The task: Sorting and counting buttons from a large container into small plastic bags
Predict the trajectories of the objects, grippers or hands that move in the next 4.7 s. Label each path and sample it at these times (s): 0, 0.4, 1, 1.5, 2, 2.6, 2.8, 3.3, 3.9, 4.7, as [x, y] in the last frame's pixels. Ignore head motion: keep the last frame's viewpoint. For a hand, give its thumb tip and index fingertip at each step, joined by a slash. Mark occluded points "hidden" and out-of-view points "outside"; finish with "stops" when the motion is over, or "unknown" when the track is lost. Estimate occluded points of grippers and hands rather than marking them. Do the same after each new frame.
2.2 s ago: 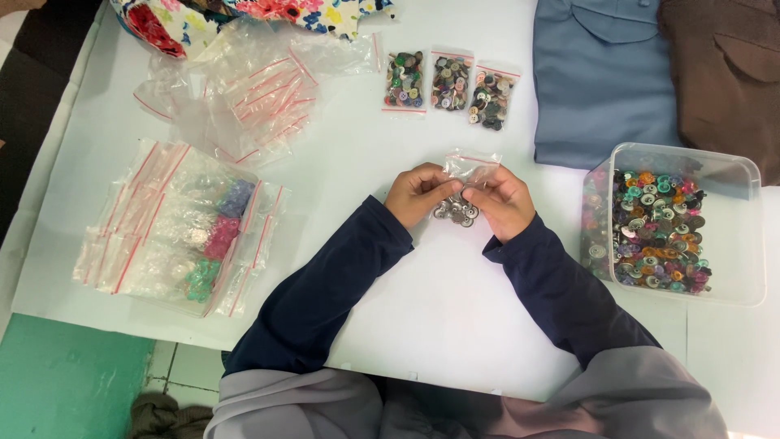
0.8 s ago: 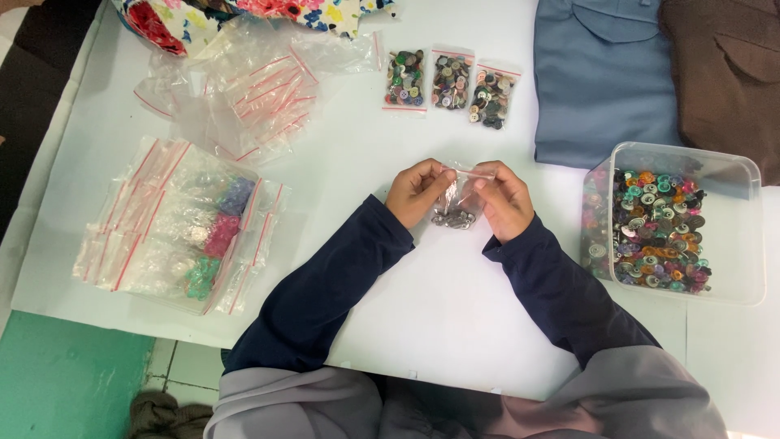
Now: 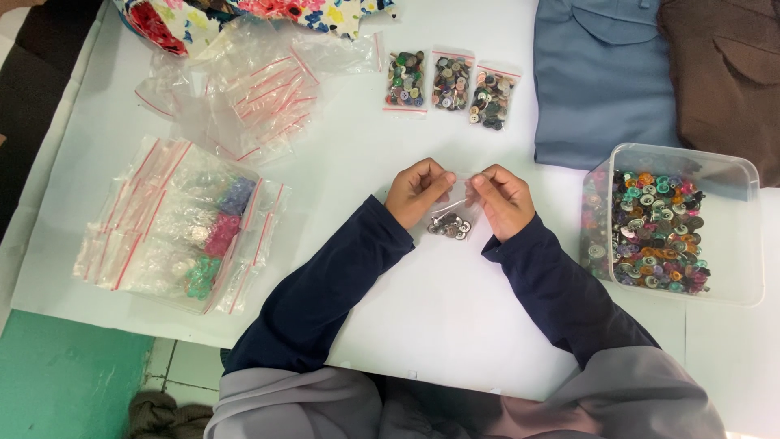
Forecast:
small zip bag of dark buttons: [453, 213] [453, 219] [450, 208] [335, 227] [232, 170] [253, 188] [253, 189] [228, 191] stops
left hand: [453, 177]/[449, 185] [458, 183]/[453, 192] [437, 176]/[437, 193] [302, 256]/[289, 253] [121, 282]/[97, 278] [233, 233]/[216, 221] [233, 236]/[214, 224] [186, 241]/[189, 226] [357, 263]/[341, 239] [631, 268]/[655, 246]
right hand: [476, 178]/[475, 187] [466, 187]/[471, 193] [454, 203]/[456, 193] [306, 249]/[299, 243] [200, 177]/[180, 160] [220, 200]/[206, 189] [227, 204]/[217, 191] [208, 210]/[201, 196] [351, 245]/[337, 226] [655, 266]/[656, 257]

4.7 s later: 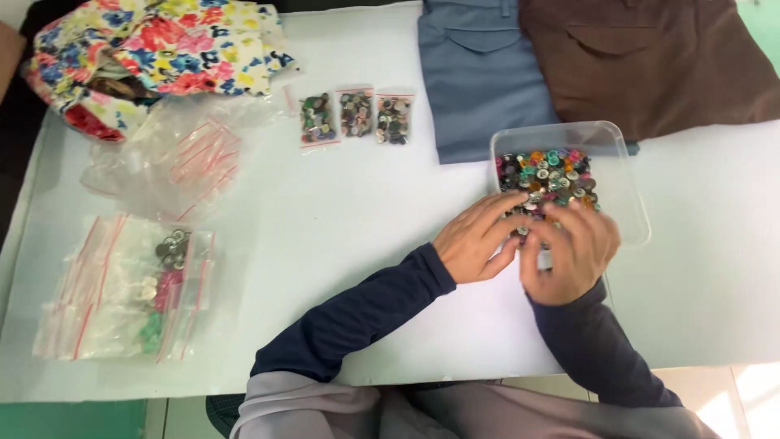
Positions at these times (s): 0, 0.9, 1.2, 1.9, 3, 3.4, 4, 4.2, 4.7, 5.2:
left hand: [518, 239]/[530, 216] [524, 193]/[524, 189] [532, 179]/[548, 162] [531, 184]/[553, 159] [525, 199]/[529, 189] [527, 198]/[524, 193] [519, 196]/[534, 172] [518, 193]/[524, 187] [542, 176]/[539, 166] [534, 187]/[541, 174]
right hand: [530, 232]/[533, 225] [532, 211]/[538, 178] [559, 183]/[559, 159] [544, 192]/[565, 157] [540, 210]/[540, 186] [540, 208]/[543, 198] [540, 219]/[538, 200] [544, 212]/[542, 197] [567, 174]/[571, 166] [562, 191]/[562, 176]

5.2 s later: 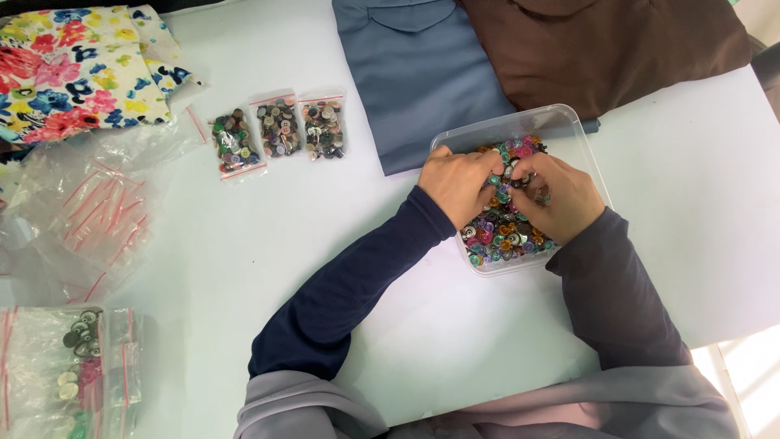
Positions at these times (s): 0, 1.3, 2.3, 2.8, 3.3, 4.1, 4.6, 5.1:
small black button: hidden [484, 176] [361, 225] stops
small black button: hidden hidden hidden hidden hidden hidden [419, 202] [360, 225]
left hand: [489, 187]/[494, 173] [485, 179]/[483, 165] [368, 229]/[363, 219] [369, 232]/[364, 216] [464, 228]/[462, 213] [495, 202]/[494, 194] [423, 204]/[425, 194] [364, 228]/[362, 220]
right hand: [519, 190]/[517, 175] [523, 166]/[540, 162] [388, 220]/[388, 211] [388, 225]/[386, 202] [506, 208]/[489, 200] [505, 208]/[505, 195] [504, 196]/[484, 196] [456, 203]/[454, 196]

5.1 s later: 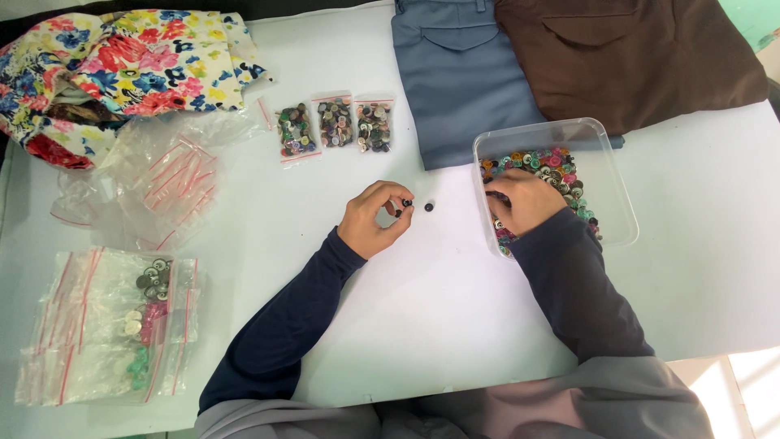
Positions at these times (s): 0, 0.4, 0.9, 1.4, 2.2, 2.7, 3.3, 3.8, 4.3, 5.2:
small black button: [407, 202] [355, 209] [336, 223] stops
small black button: hidden hidden hidden hidden hidden hidden hidden [467, 187] [400, 223] [408, 217]
left hand: [409, 207]/[410, 198] [361, 209]/[356, 205] [342, 229]/[342, 217] [342, 227]/[343, 218] [415, 231]/[416, 213] [494, 178]/[494, 187] [532, 171]/[530, 161] [468, 192]/[476, 184] [400, 229]/[401, 218] [408, 223]/[411, 212]
right hand: [489, 199]/[487, 193] [429, 218]/[427, 207] [356, 221]/[372, 212] [356, 220]/[374, 212] [422, 268]/[428, 242] [525, 189]/[517, 176] [553, 173]/[542, 154] [552, 177]/[543, 167] [423, 254]/[415, 251] [429, 217]/[418, 209]

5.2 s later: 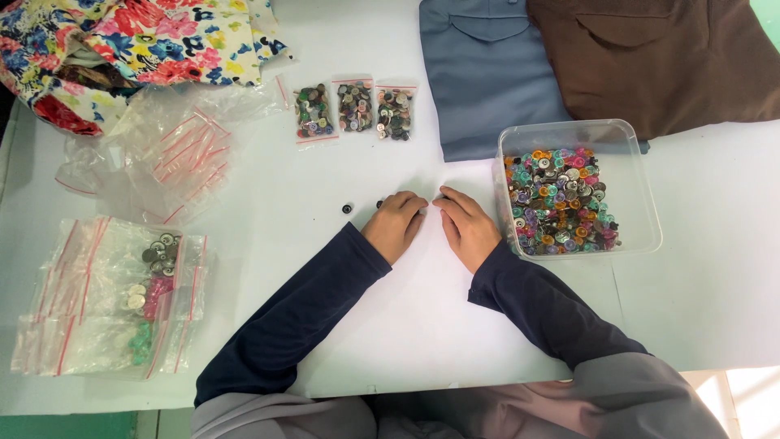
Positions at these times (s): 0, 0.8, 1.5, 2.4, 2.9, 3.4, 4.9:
left hand: [422, 216]/[425, 205] [431, 215]/[432, 196] [551, 234]/[554, 184] [536, 229]/[537, 213] [538, 206]/[530, 204] [574, 184]/[582, 175] [350, 227]/[358, 203]
right hand: [445, 211]/[434, 202] [443, 224]/[442, 205] [550, 221]/[555, 184] [583, 198]/[576, 175] [566, 223]/[568, 202] [567, 205]/[577, 193] [386, 226]/[363, 205]

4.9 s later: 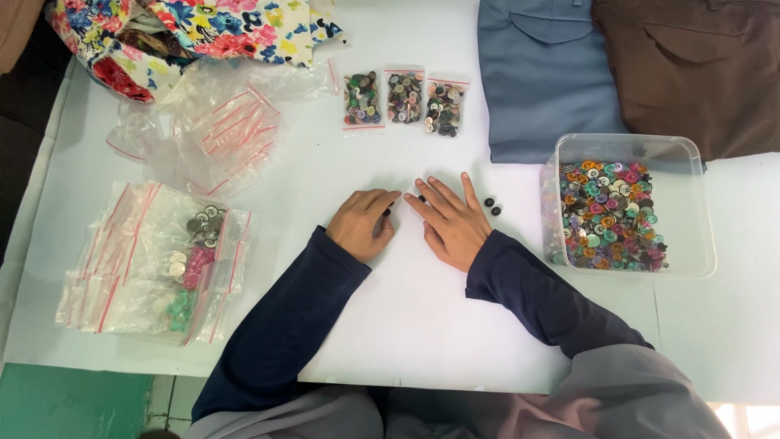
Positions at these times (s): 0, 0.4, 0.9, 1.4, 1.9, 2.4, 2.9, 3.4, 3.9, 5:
left hand: [388, 218]/[399, 194] [389, 217]/[400, 201] [396, 219]/[401, 199] [461, 223]/[470, 206] [578, 245]/[587, 192] [576, 185]/[580, 177] [579, 211]/[582, 188] [578, 202]/[594, 180] [589, 217]/[595, 195] [605, 196]/[616, 186]
right hand: [427, 221]/[407, 197] [432, 214]/[418, 203] [430, 216]/[421, 202] [529, 253]/[511, 243] [586, 245]/[602, 190] [626, 203]/[621, 187] [658, 199]/[644, 173] [651, 204]/[640, 182] [643, 204]/[658, 176] [607, 194]/[609, 184]

